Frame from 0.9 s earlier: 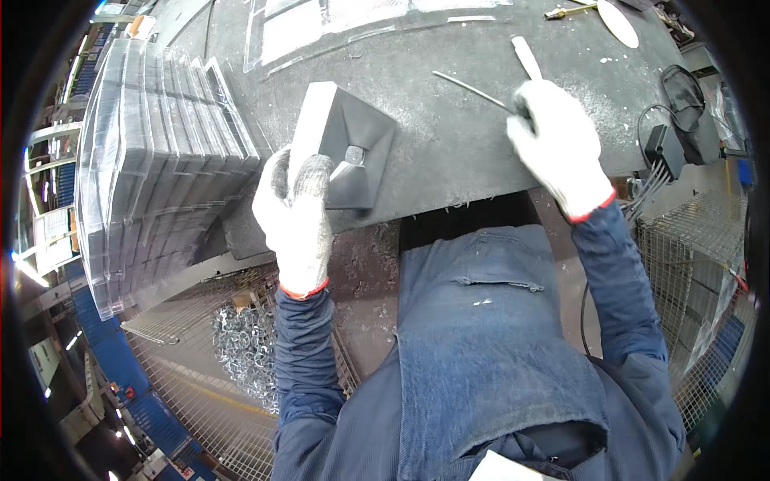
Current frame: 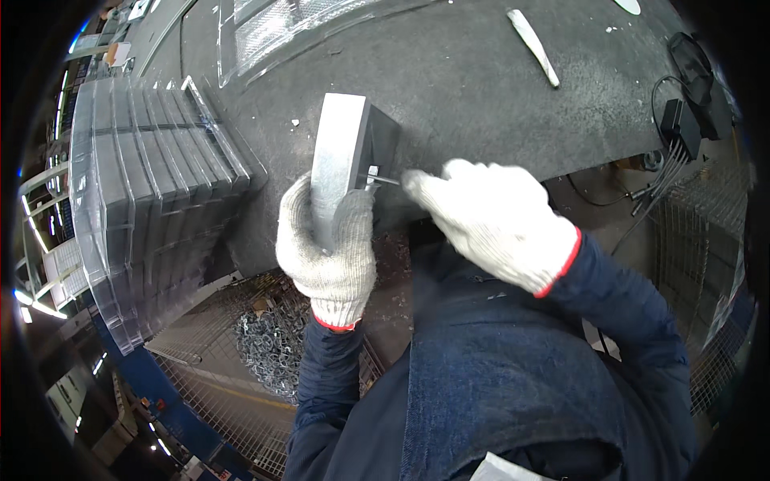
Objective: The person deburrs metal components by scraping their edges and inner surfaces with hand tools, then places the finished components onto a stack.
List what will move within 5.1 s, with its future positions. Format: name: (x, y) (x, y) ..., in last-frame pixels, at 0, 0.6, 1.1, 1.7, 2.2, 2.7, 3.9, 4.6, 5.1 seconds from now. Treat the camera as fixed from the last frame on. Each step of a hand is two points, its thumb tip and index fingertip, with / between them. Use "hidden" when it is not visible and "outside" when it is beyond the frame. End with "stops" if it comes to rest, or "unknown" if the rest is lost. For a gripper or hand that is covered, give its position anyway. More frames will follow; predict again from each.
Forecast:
square metal casting with center hole: (353, 166) (349, 165) (345, 162) (346, 156) (336, 157) (356, 134) (374, 149) (382, 151) (316, 147)
thin metal hand file: (395, 182) (387, 183) (389, 181) (377, 162) (420, 183) (447, 55) (411, 160) (411, 184) (482, 96)
left hand: (357, 191)/(312, 174) (355, 186)/(308, 170) (347, 188)/(310, 168) (353, 179)/(310, 162) (330, 180)/(290, 156) (370, 219)/(304, 175) (378, 188)/(321, 144) (387, 184)/(328, 142) (307, 170)/(267, 151)
right hand: (443, 209)/(428, 183) (431, 200)/(420, 177) (428, 207)/(421, 187) (408, 182)/(407, 172) (448, 191)/(441, 174) (451, 83)/(431, 75) (443, 184)/(429, 162) (440, 194)/(442, 184) (500, 114)/(500, 94)

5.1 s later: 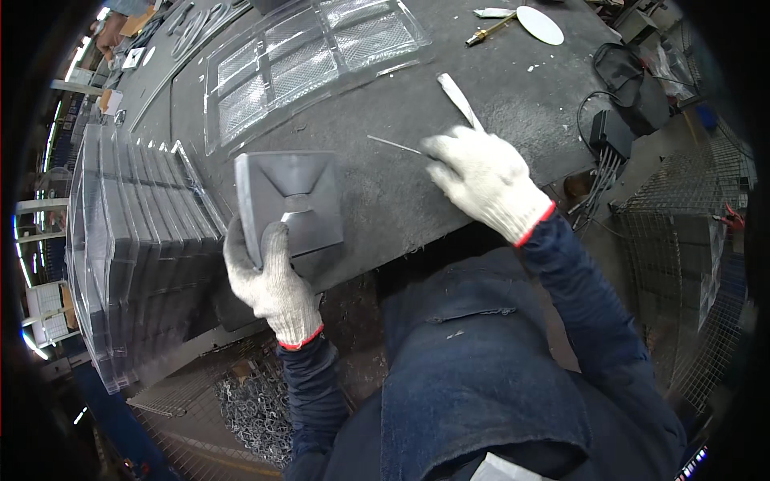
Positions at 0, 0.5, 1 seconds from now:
square metal casting with center hole: (290, 204) (315, 203) (325, 202)
white tape-wrapped scraper: (461, 103) (409, 169) (353, 212)
left hand: (282, 222)/(249, 207) (323, 233)/(269, 205) (335, 238)/(280, 203)
right hand: (438, 164)/(437, 147) (429, 179)/(425, 157) (387, 232)/(369, 214)

